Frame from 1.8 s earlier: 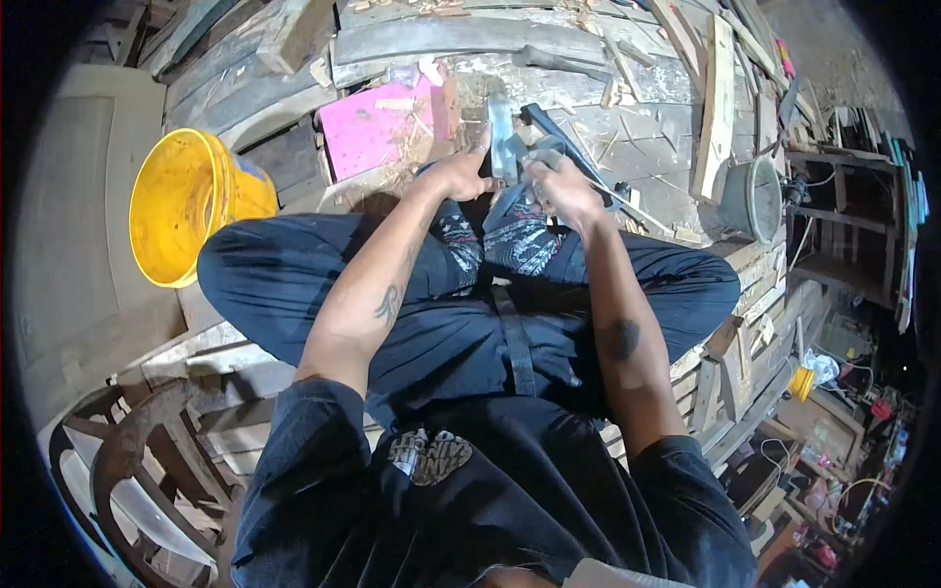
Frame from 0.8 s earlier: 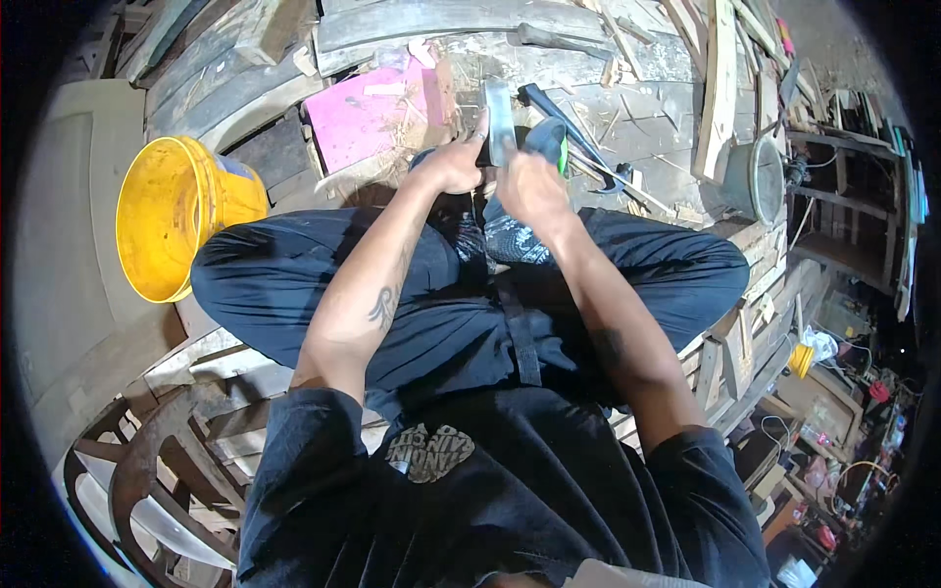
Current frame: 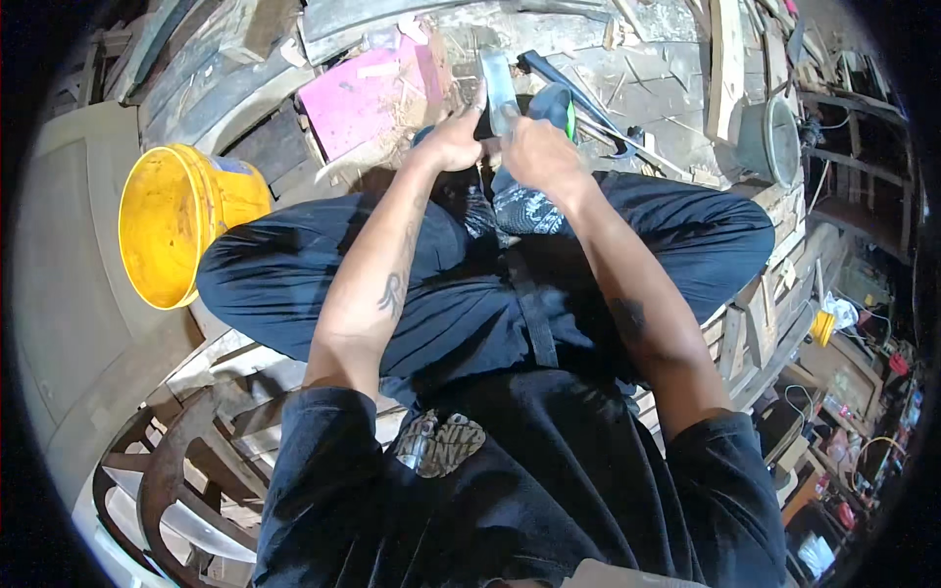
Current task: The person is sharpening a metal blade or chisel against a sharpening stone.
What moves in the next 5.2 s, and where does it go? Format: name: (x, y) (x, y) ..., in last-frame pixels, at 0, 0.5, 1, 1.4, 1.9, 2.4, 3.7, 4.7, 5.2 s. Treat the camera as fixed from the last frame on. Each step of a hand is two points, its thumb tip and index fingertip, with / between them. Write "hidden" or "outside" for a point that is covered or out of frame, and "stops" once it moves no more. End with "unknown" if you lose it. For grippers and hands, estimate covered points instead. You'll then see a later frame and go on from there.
metal chisel blade: (504, 138) (495, 155) (489, 136) (491, 156) (484, 152) (485, 151) (489, 158) stops
left hand: (497, 146)/(476, 77) (487, 146)/(474, 79) (495, 148)/(492, 127) (490, 145)/(486, 122) (490, 148)/(468, 74) (483, 154)/(488, 80) (483, 136)/(471, 72) (478, 147)/(479, 86) (491, 144)/(475, 74)
right hand: (503, 125)/(512, 124) (497, 137)/(508, 123) (500, 120)/(507, 108) (504, 130)/(506, 114) (496, 124)/(502, 106) (495, 120)/(494, 104) (497, 124)/(499, 107) (495, 115)/(494, 109) (500, 121)/(502, 108)

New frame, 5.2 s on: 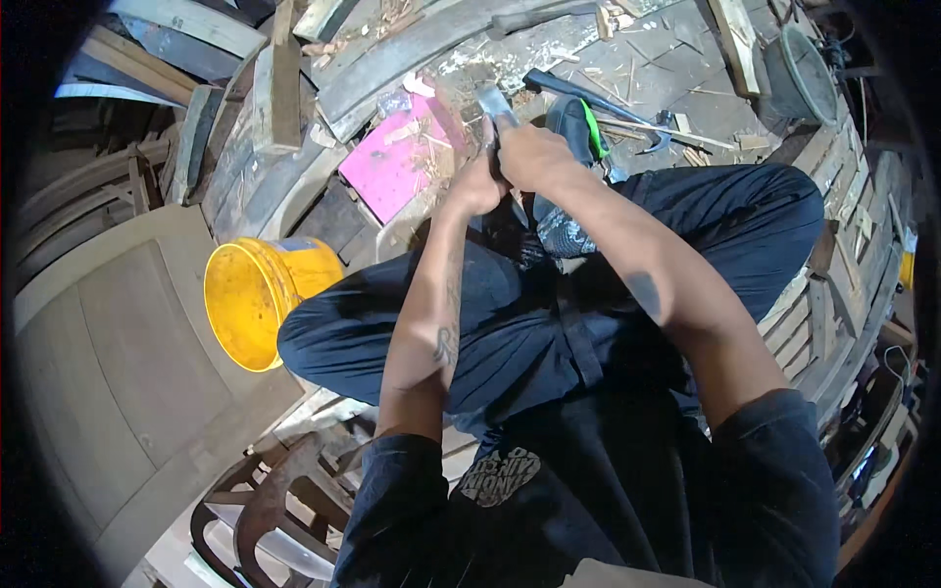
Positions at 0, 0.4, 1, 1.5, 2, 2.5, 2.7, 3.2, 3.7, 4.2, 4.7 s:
metal chisel blade: (513, 197) (524, 205) (543, 178) (537, 198) (535, 189) (535, 195) (533, 193) (521, 176) (525, 195) (524, 197) (514, 195)
right hand: (515, 154)/(517, 140) (527, 174)/(524, 157) (544, 149)/(541, 141) (539, 173)/(526, 141) (534, 179)/(535, 150) (541, 178)/(532, 145) (542, 175)/(528, 143) (531, 169)/(522, 145) (532, 179)/(523, 156) (530, 184)/(527, 166) (521, 167)/(521, 155)

